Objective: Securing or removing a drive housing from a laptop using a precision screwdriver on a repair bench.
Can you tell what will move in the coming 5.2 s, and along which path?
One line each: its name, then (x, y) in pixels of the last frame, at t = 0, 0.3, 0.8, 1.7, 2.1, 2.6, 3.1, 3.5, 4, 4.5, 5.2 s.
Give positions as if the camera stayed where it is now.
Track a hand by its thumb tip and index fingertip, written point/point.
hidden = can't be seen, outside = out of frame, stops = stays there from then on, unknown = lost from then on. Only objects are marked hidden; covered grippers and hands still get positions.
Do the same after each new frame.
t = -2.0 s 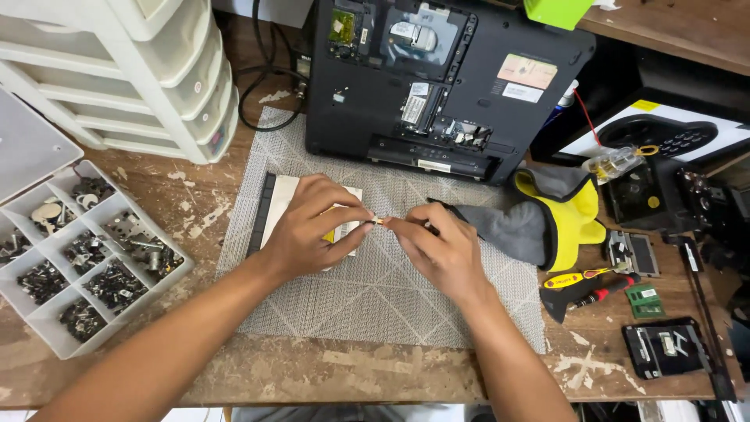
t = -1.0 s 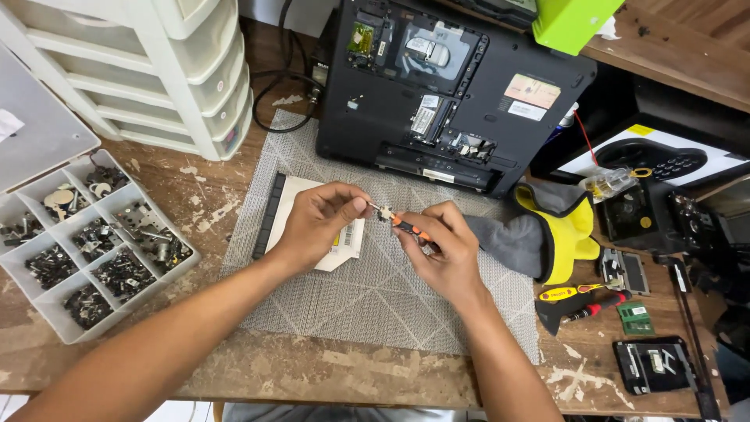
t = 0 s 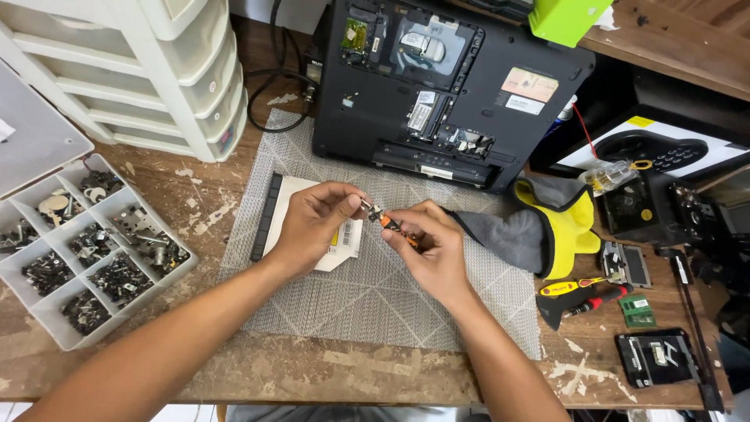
orange and black precision screwdriver: (394, 226) (391, 223) (398, 221) (442, 219) (439, 221) (431, 231) (425, 232) stops
small metal bracket: hidden hidden hidden (416, 236) (416, 236) (394, 223) (393, 226) (393, 227) (391, 227) (398, 229) (401, 230)
left hand: (362, 197)/(368, 195) (363, 197)/(368, 194) (368, 198)/(374, 183) (389, 240)/(392, 221) (377, 241)/(387, 222) (367, 239)/(374, 213) (369, 240)/(377, 215) (368, 241)/(377, 218) (368, 241)/(377, 221) (372, 247)/(383, 221) (350, 293)/(370, 201)
right hand: (383, 233)/(385, 214) (388, 232)/(386, 217) (395, 229)/(395, 210) (433, 226)/(435, 208) (431, 230)/(427, 215) (429, 239)/(419, 228) (422, 242)/(412, 229) (420, 239)/(410, 227) (417, 240)/(407, 228) stops

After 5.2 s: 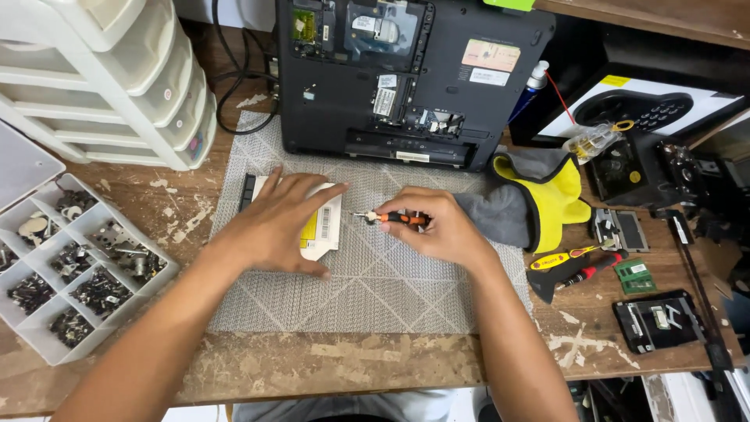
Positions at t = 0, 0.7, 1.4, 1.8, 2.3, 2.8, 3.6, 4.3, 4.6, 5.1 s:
orange and black precision screwdriver: (395, 217) (396, 224) (391, 225) (391, 225) (390, 224) (390, 224) (381, 219) (379, 220) (387, 221) (389, 220)
left hand: (328, 285)/(342, 192) (332, 259)/(332, 166) (335, 262)/(349, 185) (334, 266)/(351, 185) (335, 264)/(353, 189) (336, 265)/(354, 186) (335, 262)/(352, 210) (334, 260)/(351, 213) (335, 262)/(360, 194) (334, 261)/(354, 191)

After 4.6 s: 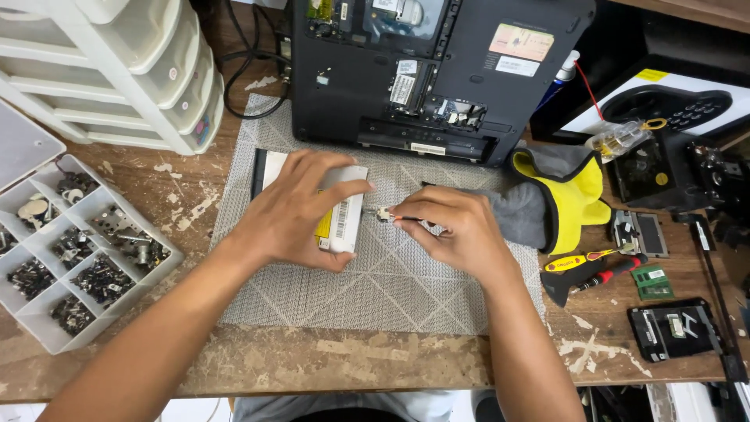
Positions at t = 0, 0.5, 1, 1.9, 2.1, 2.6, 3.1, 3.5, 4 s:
left hand: (345, 257)/(375, 188) (344, 256)/(369, 184) (342, 258)/(367, 186) (343, 256)/(365, 202) (344, 256)/(361, 206) (345, 257)/(364, 214) (357, 252)/(355, 215) stops

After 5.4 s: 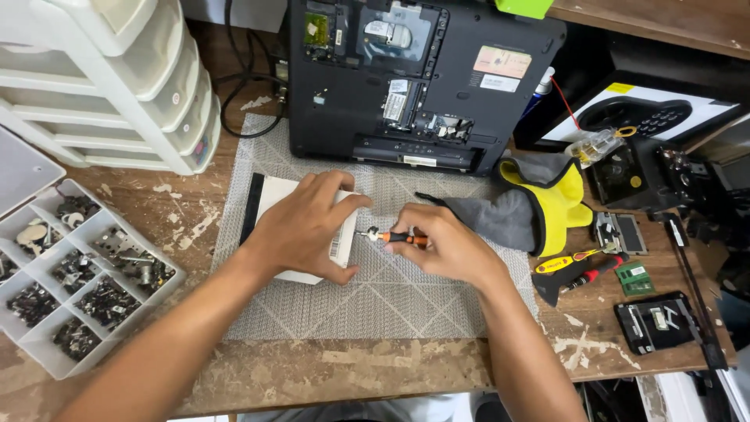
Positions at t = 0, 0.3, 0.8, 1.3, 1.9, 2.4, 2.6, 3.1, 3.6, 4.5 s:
orange and black precision screwdriver: (397, 237) (395, 236) (394, 237) (398, 239) (393, 227) (394, 222) (401, 213) (397, 217) (419, 215) (416, 255)
silver laptop optical drive: (300, 229) (301, 229) (300, 228) (303, 231) (293, 224) (308, 218) (324, 222) (315, 229) (341, 233) (343, 256)
small metal bracket: hidden hidden hidden hidden (352, 221) (349, 214) (345, 207) (323, 190) (350, 207) hidden
left hand: (355, 272)/(363, 204) (354, 273)/(363, 206) (355, 272)/(361, 203) (354, 277)/(365, 210) (351, 265)/(355, 189) (373, 245)/(332, 185) (384, 239)/(325, 169) (342, 214)/(309, 182) (360, 226)/(354, 198) (366, 250)/(365, 241)
right hand: (394, 247)/(392, 239) (389, 242)/(387, 244) (383, 246)/(387, 251) (390, 253)/(390, 252) (370, 238)/(370, 233) (367, 224)/(362, 210) (378, 218)/(367, 209) (363, 227)/(371, 203) (384, 216)/(392, 197) (377, 245)/(380, 244)

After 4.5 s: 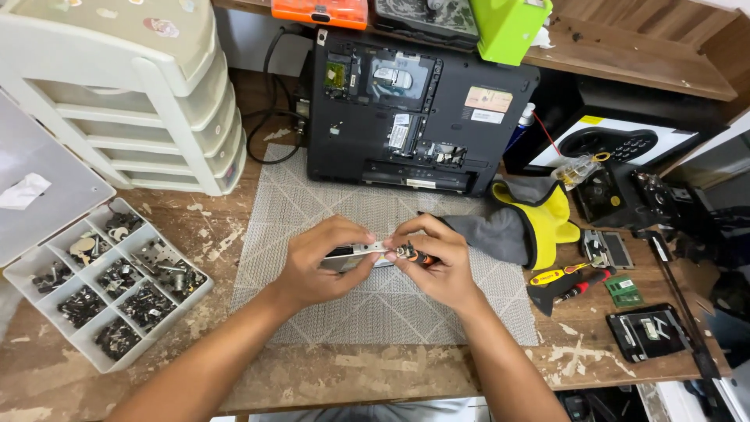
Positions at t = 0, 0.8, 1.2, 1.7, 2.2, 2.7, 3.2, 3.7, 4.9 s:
orange and black precision screwdriver: (420, 257) (416, 250) (414, 247) (404, 243) (414, 250) (410, 256) (410, 256) (413, 253) (416, 255)
right hand: (386, 249)/(389, 248) (395, 249)/(397, 230) (394, 244)/(398, 235) (405, 236)/(402, 238) (407, 238)/(402, 252) (398, 242)/(400, 259) (397, 246)/(393, 260) (402, 248)/(397, 258) (403, 258)/(403, 247)

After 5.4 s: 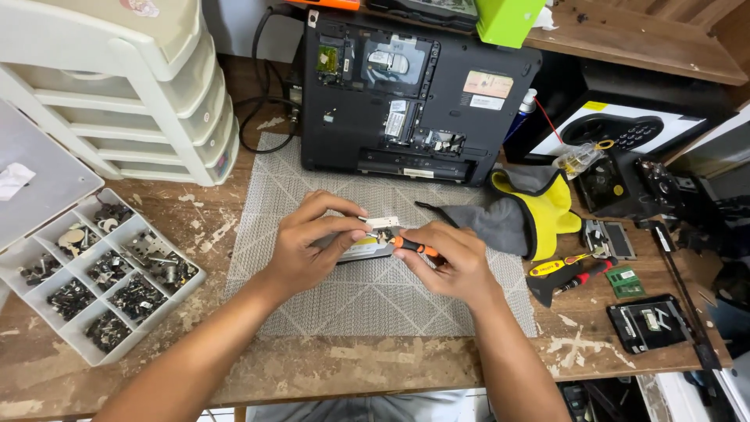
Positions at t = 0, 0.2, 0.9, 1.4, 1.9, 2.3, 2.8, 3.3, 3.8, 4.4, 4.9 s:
left hand: (363, 228)/(368, 230) (363, 225)/(368, 227) (366, 233)/(368, 215) (366, 233)/(364, 227) (363, 230)/(365, 230) (363, 230)/(365, 229) (369, 236)/(368, 216) (367, 239)/(369, 238) (369, 245)/(371, 247) stops
right hand: (393, 247)/(395, 235) (393, 243)/(393, 233) (392, 244)/(395, 233) (398, 242)/(400, 234) (397, 244)/(400, 238) (396, 243)/(396, 236) (403, 242)/(405, 232) (406, 238)/(407, 228) stops

